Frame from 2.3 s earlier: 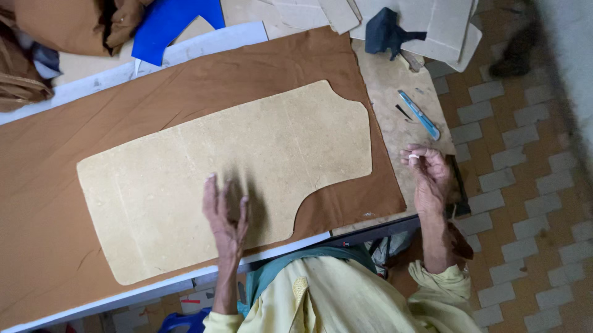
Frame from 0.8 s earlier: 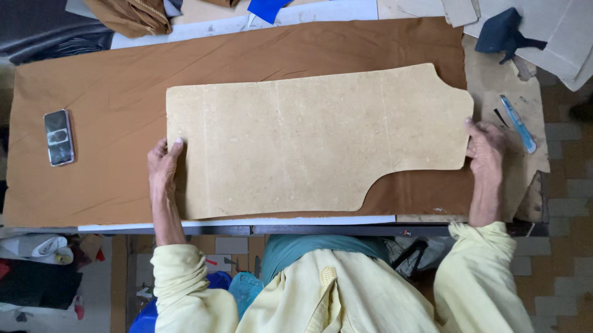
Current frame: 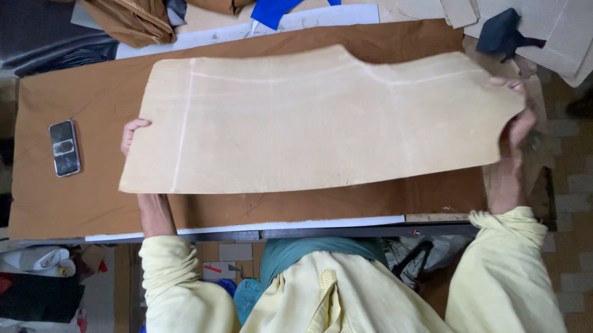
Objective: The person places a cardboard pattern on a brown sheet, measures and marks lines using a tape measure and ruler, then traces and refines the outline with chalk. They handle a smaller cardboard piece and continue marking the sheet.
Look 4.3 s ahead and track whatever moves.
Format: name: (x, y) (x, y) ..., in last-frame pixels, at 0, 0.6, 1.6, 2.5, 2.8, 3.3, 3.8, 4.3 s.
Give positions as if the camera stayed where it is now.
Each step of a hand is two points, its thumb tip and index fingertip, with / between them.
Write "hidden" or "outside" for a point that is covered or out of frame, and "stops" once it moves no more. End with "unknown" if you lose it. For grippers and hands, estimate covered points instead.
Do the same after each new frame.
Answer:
large beige cardboard pattern: (315, 125) (316, 126) (319, 95) (320, 93) (320, 92) (343, 101) stops
yellow and white tape measure: hidden hidden hidden hidden hidden hidden (530, 242) (446, 255)
left hand: (145, 125)/(144, 119) (187, 162)/(179, 147) (197, 139)/(182, 122) (198, 137)/(185, 123) (197, 136)/(184, 123) (200, 181)/(183, 175) (264, 167)/(257, 154) (409, 273)/(428, 247)
right hand: (496, 96)/(486, 95) (447, 159)/(448, 149) (444, 127)/(450, 114) (433, 126)/(438, 119) (430, 125)/(434, 121) (563, 241)/(567, 235) (510, 246)/(507, 244) (393, 276)/(392, 270)

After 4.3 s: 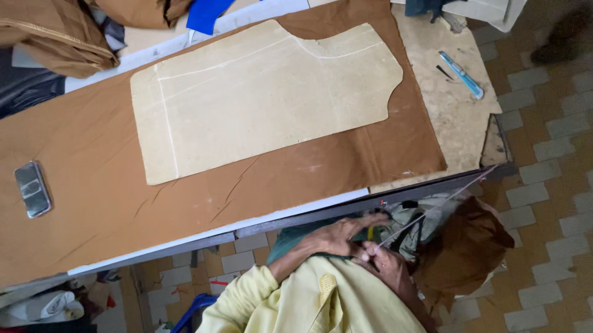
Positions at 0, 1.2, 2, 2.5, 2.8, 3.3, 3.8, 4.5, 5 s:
yellow and white tape measure: (408, 227) (316, 200) (313, 158) (314, 118) (325, 110) (330, 119) (331, 120) (329, 116) (315, 120)
left hand: (368, 251)/(382, 222) (251, 222)/(254, 217) (271, 145)/(272, 141) (290, 78)/(291, 75) (312, 76)/(313, 69) (321, 80)/(317, 63) (328, 85)/(320, 63) (328, 85)/(318, 63) (312, 89)/(302, 68)
right hand: (365, 257)/(365, 251) (388, 149)/(390, 147) (344, 167)/(346, 175) (341, 169)/(341, 155) (348, 167)/(341, 151) (347, 177)/(343, 154) (346, 181)/(342, 160) (346, 181)/(341, 161) (332, 180)/(325, 161)

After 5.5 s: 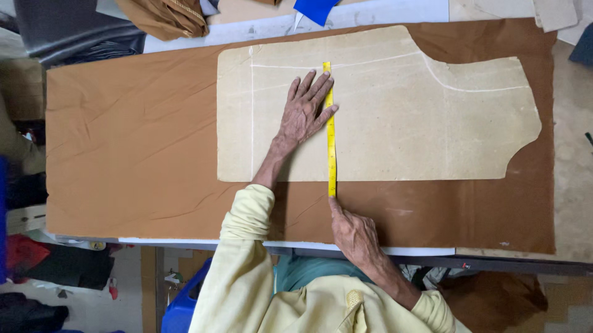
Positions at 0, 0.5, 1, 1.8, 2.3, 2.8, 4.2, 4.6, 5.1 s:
yellow and white tape measure: (332, 148) (326, 150) (327, 150) (326, 149) (328, 149) (326, 162) (323, 146) (325, 153) (292, 153)
small white tailor's chalk: hidden hidden hidden hidden hidden hidden (334, 52) (368, 41) (305, 168)
right hand: (337, 219)/(334, 196) (324, 223)/(325, 201) (324, 223)/(325, 200) (324, 221)/(325, 199) (325, 221)/(327, 198) (343, 208)/(345, 194) (340, 45)/(332, 43) (368, 45)/(368, 38) (305, 172)/(304, 166)

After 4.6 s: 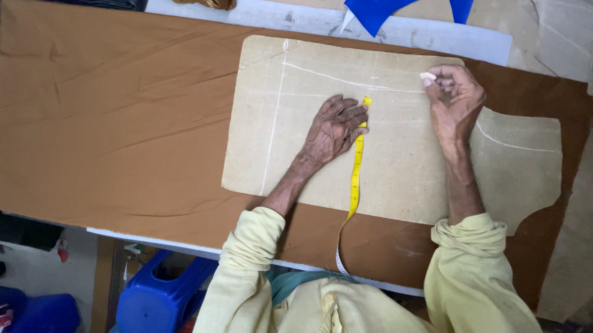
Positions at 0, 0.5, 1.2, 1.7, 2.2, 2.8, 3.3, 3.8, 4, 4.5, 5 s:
yellow and white tape measure: (356, 185) (325, 184) (258, 173) (264, 169) (263, 168) (263, 166) (265, 165) (265, 167) (262, 169) (258, 175) (257, 173)
small white tailor's chalk: (427, 76) (336, 202) (254, 260) (246, 233) (246, 234) (247, 232) (249, 234) (250, 234) (251, 235) (309, 142) (276, 62)
left hand: (366, 132)/(366, 115) (321, 136)/(320, 123) (263, 112)/(255, 102) (271, 110)/(271, 96) (272, 118)/(273, 89) (271, 118)/(272, 102) (272, 133)/(272, 104) (271, 134)/(271, 105) (271, 133)/(270, 104) (267, 133)/(264, 109) (267, 133)/(263, 111)
right hand: (425, 80)/(430, 73) (335, 205)/(335, 200) (253, 263)/(254, 257) (245, 237)/(246, 234) (245, 237)/(248, 235) (245, 236)/(249, 232) (246, 236)/(250, 235) (247, 237)/(251, 235) (249, 238)/(253, 235) (310, 146)/(310, 139) (282, 66)/(277, 55)

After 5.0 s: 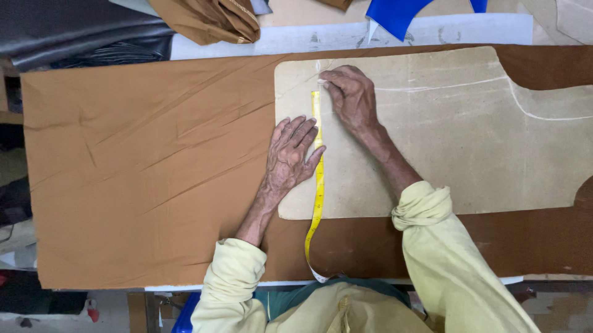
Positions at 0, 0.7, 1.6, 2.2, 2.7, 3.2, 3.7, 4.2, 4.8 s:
yellow and white tape measure: (320, 190) (322, 190) (323, 191) (325, 190) (326, 191) (321, 197) (299, 218) (470, 239) (535, 300)
small white tailor's chalk: (322, 80) (339, 83) (407, 84) (464, 80) (557, 74) (528, 195) (530, 251) hidden hidden
left hand: (322, 149)/(316, 129) (324, 150)/(318, 132) (326, 151)/(320, 132) (326, 150)/(322, 130) (327, 150)/(323, 130) (325, 146)/(321, 127) (319, 149)/(315, 130) (479, 270)/(475, 262) (467, 290)/(483, 256)
right hand: (328, 83)/(324, 74) (352, 90)/(341, 80) (419, 88)/(410, 79) (474, 79)/(469, 74) (564, 76)/(560, 70) (535, 196)/(540, 192) (546, 234)/(543, 226) (439, 275)/(436, 256) (535, 289)/(526, 282)

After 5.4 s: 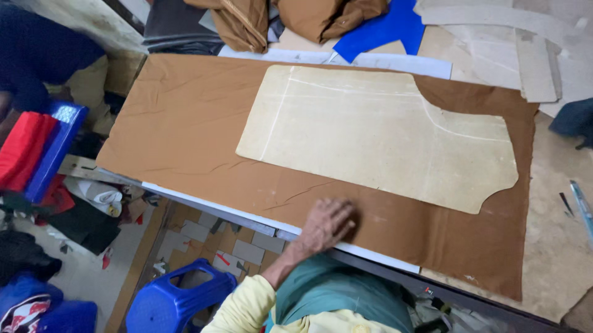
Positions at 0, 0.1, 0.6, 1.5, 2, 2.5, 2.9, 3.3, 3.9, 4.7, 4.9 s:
yellow and white tape measure: outside outside outside (431, 289) (474, 275) (454, 286) (461, 282) (462, 283) (463, 282) (474, 279) (475, 280)
small white tailor's chalk: hidden hidden hidden hidden hidden hidden hidden hidden hidden (491, 288) (481, 277)
left hand: (352, 231)/(354, 214) (338, 236)/(338, 218) (319, 240)/(327, 216) (437, 256)/(439, 251) (473, 263)/(461, 255) (470, 260)/(462, 257) (466, 263)/(474, 243) (464, 269)/(477, 250) (471, 281)/(477, 251) (472, 291)/(480, 252) (473, 291)/(480, 251)
right hand: (472, 305)/(469, 304) (463, 301)/(460, 301) (434, 327)/(428, 327) (430, 315)/(419, 318) (463, 305)/(459, 293) (453, 308)/(446, 307) (450, 304)/(445, 308) (453, 303)/(445, 306) (457, 304)/(451, 303) (490, 291)/(492, 283) (485, 282)/(485, 273)

